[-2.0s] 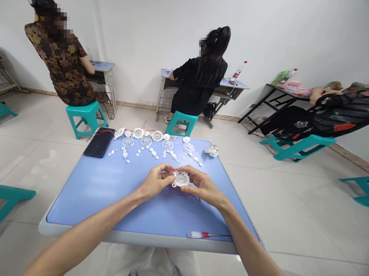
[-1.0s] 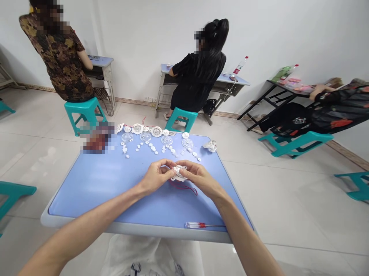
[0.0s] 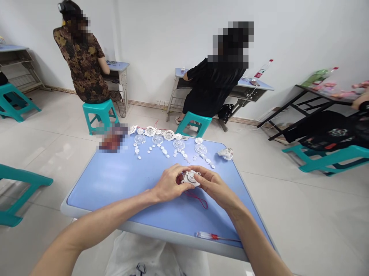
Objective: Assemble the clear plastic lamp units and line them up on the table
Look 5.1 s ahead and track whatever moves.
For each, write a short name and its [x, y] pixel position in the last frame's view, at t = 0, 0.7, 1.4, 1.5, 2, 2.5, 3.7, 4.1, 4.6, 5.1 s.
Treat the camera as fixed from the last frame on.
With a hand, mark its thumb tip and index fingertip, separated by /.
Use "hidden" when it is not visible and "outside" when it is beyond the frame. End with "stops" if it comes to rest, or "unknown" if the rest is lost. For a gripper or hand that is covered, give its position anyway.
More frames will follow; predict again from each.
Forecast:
white round lamp housing with red cord: [191, 178] [191, 180] [191, 182] [191, 182] [190, 179] [195, 181] [209, 179] [231, 179] [234, 164] [204, 132]
left hand: [195, 186]/[194, 172] [197, 189]/[194, 175] [198, 191]/[195, 174] [197, 191]/[195, 175] [196, 189]/[193, 173] [198, 190]/[197, 175] [200, 191]/[194, 173] [214, 208]/[209, 218] [180, 155]/[185, 162] [176, 115]/[179, 119]
right hand: [193, 173]/[185, 169] [192, 176]/[184, 171] [193, 178]/[184, 172] [192, 178]/[184, 172] [191, 177]/[184, 171] [198, 178]/[188, 173] [204, 187]/[195, 168] [223, 186]/[213, 168] [224, 173]/[216, 156] [201, 139]/[198, 127]

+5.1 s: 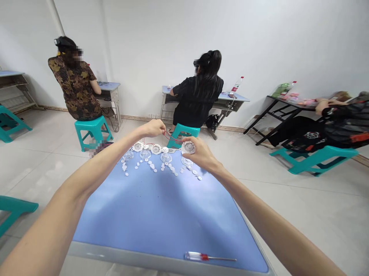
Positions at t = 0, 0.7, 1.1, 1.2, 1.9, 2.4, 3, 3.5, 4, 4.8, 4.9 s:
white round lamp housing with red cord: [188, 147] [180, 148] stops
left hand: [161, 132]/[165, 136] [160, 133]/[167, 135] [159, 134]/[166, 137] [158, 134]/[165, 137] [158, 138]/[163, 140] [157, 142]/[163, 144] [158, 142]/[163, 144] [159, 133]/[167, 132] [169, 146]/[184, 143] [177, 185]/[192, 184] [182, 187]/[194, 186]
right hand: [185, 154]/[182, 142] [179, 153]/[177, 145] [179, 154]/[175, 146] [179, 154]/[174, 147] [177, 156]/[174, 148] [177, 156]/[174, 149] [176, 156]/[172, 148] [177, 153]/[173, 142] [214, 160]/[215, 150] [210, 166]/[209, 157] [209, 167]/[209, 157]

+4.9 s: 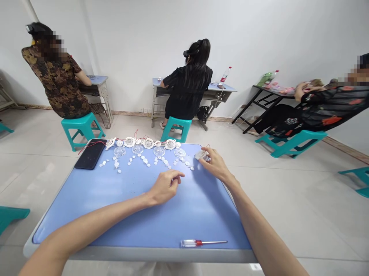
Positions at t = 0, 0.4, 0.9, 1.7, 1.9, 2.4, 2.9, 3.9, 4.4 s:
clear-covered lamp unit with red cord: [203, 156] [214, 156] [187, 191] [168, 205] [169, 203] [167, 203] [176, 223] [194, 223] [190, 199]
left hand: [175, 181]/[186, 179] [185, 188]/[195, 182] [190, 208]/[189, 172] [175, 213]/[180, 199] [173, 206]/[177, 202] [169, 203]/[179, 199] [191, 249]/[187, 218] [182, 211]/[182, 200] [165, 187]/[169, 195]
right hand: [200, 159]/[200, 149] [207, 159]/[213, 149] [184, 202]/[190, 186] [189, 209]/[185, 200] [193, 204]/[190, 201] [196, 206]/[190, 206] [196, 229]/[186, 212] [197, 239]/[183, 210] [203, 218]/[176, 192]

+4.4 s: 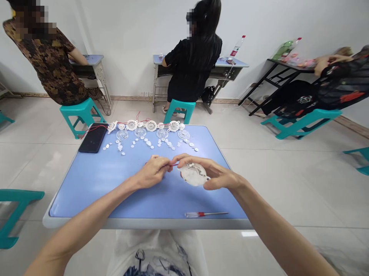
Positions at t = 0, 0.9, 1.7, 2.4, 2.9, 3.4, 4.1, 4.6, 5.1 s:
clear-covered lamp unit with red cord: [194, 174] [175, 168] [171, 166] [169, 167] [168, 167] [167, 163] stops
left hand: [167, 167]/[172, 173] [170, 170]/[178, 154] [176, 173]/[176, 158] [175, 177]/[177, 159] [173, 176]/[172, 162] [173, 171]/[173, 156] [178, 173]/[175, 153] stops
right hand: [206, 191]/[179, 169] [174, 156]/[165, 152] [176, 160]/[169, 164] [175, 164]/[173, 166] [173, 167]/[172, 167] [170, 165]/[171, 162] [173, 170]/[170, 167] [171, 168]/[167, 163] [171, 168]/[164, 162]

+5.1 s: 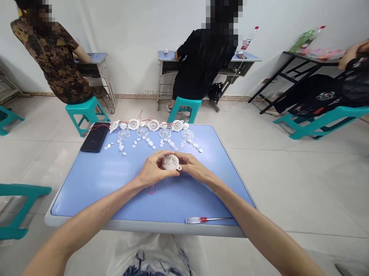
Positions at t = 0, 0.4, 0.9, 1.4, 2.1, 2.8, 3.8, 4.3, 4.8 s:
small white round cap: hidden hidden hidden [179, 160] [201, 136] [207, 127] stops
left hand: [179, 175]/[177, 155] [178, 173]/[175, 155] [177, 171]/[174, 153] [178, 169]/[170, 150] [179, 172]/[173, 153] [178, 173]/[173, 153] stops
right hand: [173, 169]/[165, 162] [174, 168]/[165, 166] [173, 166]/[171, 168] [172, 165]/[174, 161] [196, 137]/[199, 137] [204, 130]/[205, 126] [206, 130]/[206, 122] [205, 130]/[213, 117] [177, 160]/[172, 152]

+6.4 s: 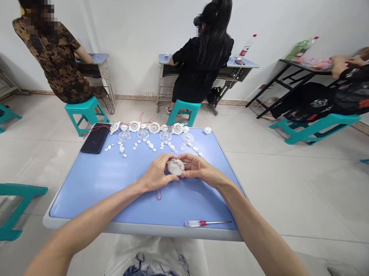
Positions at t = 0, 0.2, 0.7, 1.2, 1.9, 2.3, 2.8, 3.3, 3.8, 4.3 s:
screwdriver with clear and red handle: [204, 223] [204, 223] [204, 223] [204, 223] [245, 209] [219, 175] [198, 147] [194, 154] [192, 155] [191, 155]
right hand: [182, 174]/[177, 161] [181, 172]/[174, 160] [197, 177]/[196, 171] [211, 226]/[206, 225] [233, 212]/[225, 227] unknown

